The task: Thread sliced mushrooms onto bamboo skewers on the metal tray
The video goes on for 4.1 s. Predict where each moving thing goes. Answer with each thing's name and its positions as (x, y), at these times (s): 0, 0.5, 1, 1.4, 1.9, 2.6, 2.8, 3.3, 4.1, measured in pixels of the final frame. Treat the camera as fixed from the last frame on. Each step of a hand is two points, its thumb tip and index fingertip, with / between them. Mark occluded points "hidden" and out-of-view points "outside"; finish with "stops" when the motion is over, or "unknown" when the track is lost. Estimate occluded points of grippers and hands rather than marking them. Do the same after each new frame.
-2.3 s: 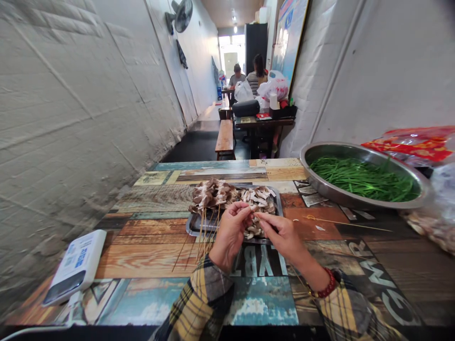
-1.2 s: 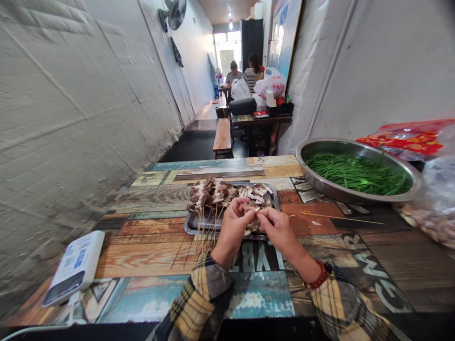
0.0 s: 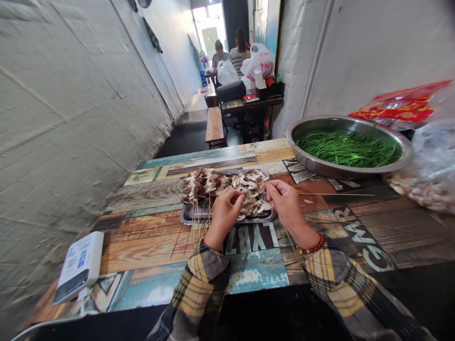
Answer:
bamboo skewer with mushroom slices: (265, 190) (260, 190) (249, 198) (245, 204) stops
left hand: (244, 197)/(245, 199) (248, 202)/(251, 200) (236, 189)/(236, 190) (236, 190)/(236, 193) (236, 190)/(236, 194) (236, 191)/(236, 194) (237, 192)/(237, 196) (240, 194)/(239, 200) (238, 191)/(239, 196)
right hand: (265, 184)/(261, 189) (260, 187)/(258, 192) (249, 199)/(246, 204) (246, 205)/(244, 210) (247, 205)/(244, 210) (248, 205)/(244, 210) (248, 205)/(244, 209) (249, 205)/(248, 212) (246, 204)/(245, 208)

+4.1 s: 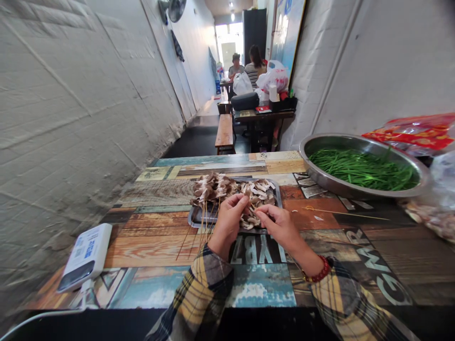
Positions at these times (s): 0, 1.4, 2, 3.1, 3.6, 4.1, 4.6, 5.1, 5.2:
bamboo skewer with mushroom slices: (257, 211) (270, 201) (261, 209) (258, 213) stops
mushroom slice: hidden (257, 204) (248, 196) (241, 196) stops
left hand: (251, 198)/(250, 204) (262, 217)/(265, 217) (250, 197)/(246, 200) (244, 196)/(244, 195) (240, 194)/(240, 194) (246, 197)/(244, 195) (241, 194)/(236, 193) stops
right hand: (257, 213)/(255, 216) (272, 200)/(266, 204) (264, 208)/(260, 213) (260, 212)/(257, 218) (258, 214)/(254, 218) stops

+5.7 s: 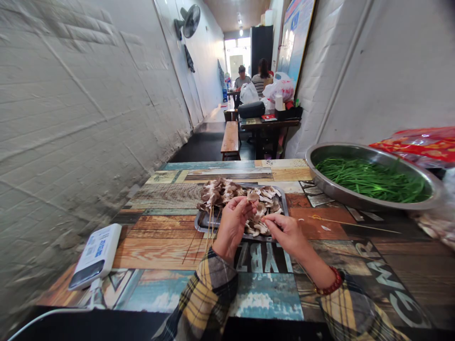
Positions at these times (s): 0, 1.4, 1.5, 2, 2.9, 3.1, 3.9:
bamboo skewer with mushroom slices: (264, 221) (266, 219) (266, 218) (276, 210) (276, 209) (276, 209) (269, 213)
mushroom slice: (252, 200) (259, 208) (261, 208) hidden hidden hidden hidden
left hand: (249, 200)/(245, 200) (260, 206)/(260, 213) (262, 207)/(261, 215) (257, 202)/(259, 204) (252, 206)/(254, 206) (253, 202)/(252, 196) (249, 198)/(245, 200)
right hand: (266, 221)/(260, 225) (267, 218)/(264, 223) (268, 218)/(264, 223) (277, 211)/(273, 217) (278, 209)/(274, 214) (276, 210)/(273, 216) (272, 213)/(269, 220)

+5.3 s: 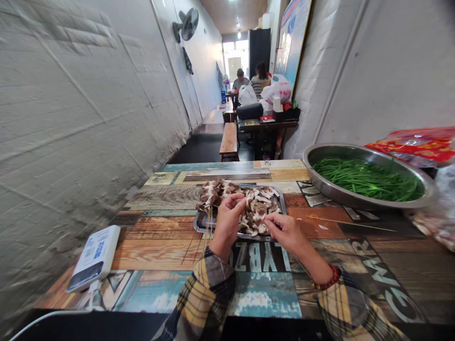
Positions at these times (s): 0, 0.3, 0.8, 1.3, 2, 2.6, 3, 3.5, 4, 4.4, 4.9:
bamboo skewer with mushroom slices: (264, 220) (264, 220) (264, 221) (263, 218) (263, 219) (266, 214) (279, 205) (277, 207) (272, 210) (268, 215) (266, 218)
mushroom slice: (245, 199) (245, 200) (246, 200) (252, 204) (255, 207) (262, 207) hidden hidden hidden hidden hidden
mushroom slice: hidden hidden hidden hidden hidden hidden hidden (254, 210) (248, 204) (246, 202) (245, 200)
left hand: (248, 200)/(244, 197) (247, 200)/(242, 197) (249, 201)/(244, 197) (254, 205)/(251, 200) (254, 203)/(253, 208) (260, 205)/(260, 207) (258, 221)/(259, 222) (257, 211)/(255, 214) (249, 201)/(247, 202) (247, 201)/(242, 200) (246, 199)/(244, 199)
right hand: (266, 221)/(263, 228) (265, 221)/(263, 228) (265, 221)/(263, 229) (265, 220)/(264, 229) (263, 219)/(261, 225) (268, 216)/(266, 224) (280, 206)/(277, 213) (277, 208)/(277, 217) (273, 212)/(271, 219) (269, 217)/(267, 225) (267, 220)/(266, 228)

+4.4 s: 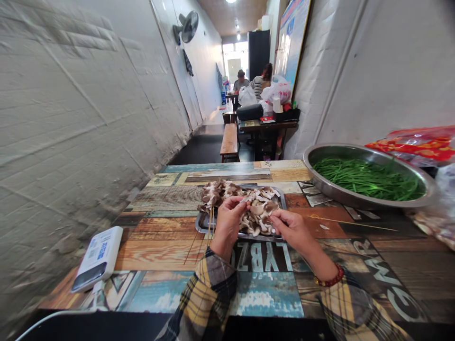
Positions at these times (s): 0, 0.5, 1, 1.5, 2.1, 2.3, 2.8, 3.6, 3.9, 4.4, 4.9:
bamboo skewer with mushroom slices: (269, 215) (267, 218) (266, 219) (266, 219) (267, 219) (265, 219) (267, 218) (266, 217) (266, 217) (280, 206) (278, 206)
mushroom slice: (247, 203) (247, 200) (248, 200) (250, 201) (248, 201) (248, 201) (251, 202) (259, 207) (261, 208) hidden hidden
left hand: (248, 202)/(244, 200) (247, 199)/(245, 199) (248, 200)/(244, 200) (251, 202)/(247, 201) (250, 201)/(246, 201) (249, 201)/(245, 201) (252, 203)/(248, 203) (259, 206)/(258, 211) (262, 207)/(260, 211) (252, 208)/(256, 206) (253, 207)/(253, 209)
right hand: (271, 217)/(269, 225) (269, 220)/(268, 228) (267, 221)/(265, 229) (268, 221)/(266, 228) (267, 221)/(266, 229) (267, 221)/(265, 230) (268, 220)/(267, 229) (267, 218)/(266, 226) (267, 218)/(268, 227) (281, 206)/(277, 213) (278, 208)/(277, 217)

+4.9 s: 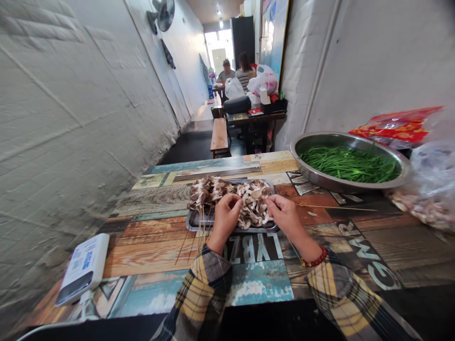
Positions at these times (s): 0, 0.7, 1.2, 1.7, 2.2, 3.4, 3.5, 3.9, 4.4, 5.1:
bamboo skewer with mushroom slices: (266, 199) (254, 214) (256, 213) (256, 212) (256, 213) (256, 210) (258, 208) (267, 199) (264, 200) (258, 205)
mushroom slice: (241, 200) (233, 198) (234, 196) (233, 195) (232, 197) (247, 202) hidden hidden hidden hidden
left hand: (242, 202)/(242, 204) (232, 196)/(230, 196) (236, 196)/(232, 194) (237, 197)/(229, 189) (238, 199)/(230, 189) (246, 200)/(246, 205) (240, 197)/(241, 198) (242, 203)/(246, 203) (244, 202)/(244, 204) (244, 196)/(243, 193)
right hand: (266, 201)/(266, 210) (255, 215)/(256, 224) (256, 214)/(255, 221) (256, 214)/(256, 222) (256, 215)/(256, 223) (256, 212)/(256, 220) (260, 208)/(260, 216) (268, 199)/(267, 207) (265, 202)/(264, 210) (259, 208)/(258, 216)

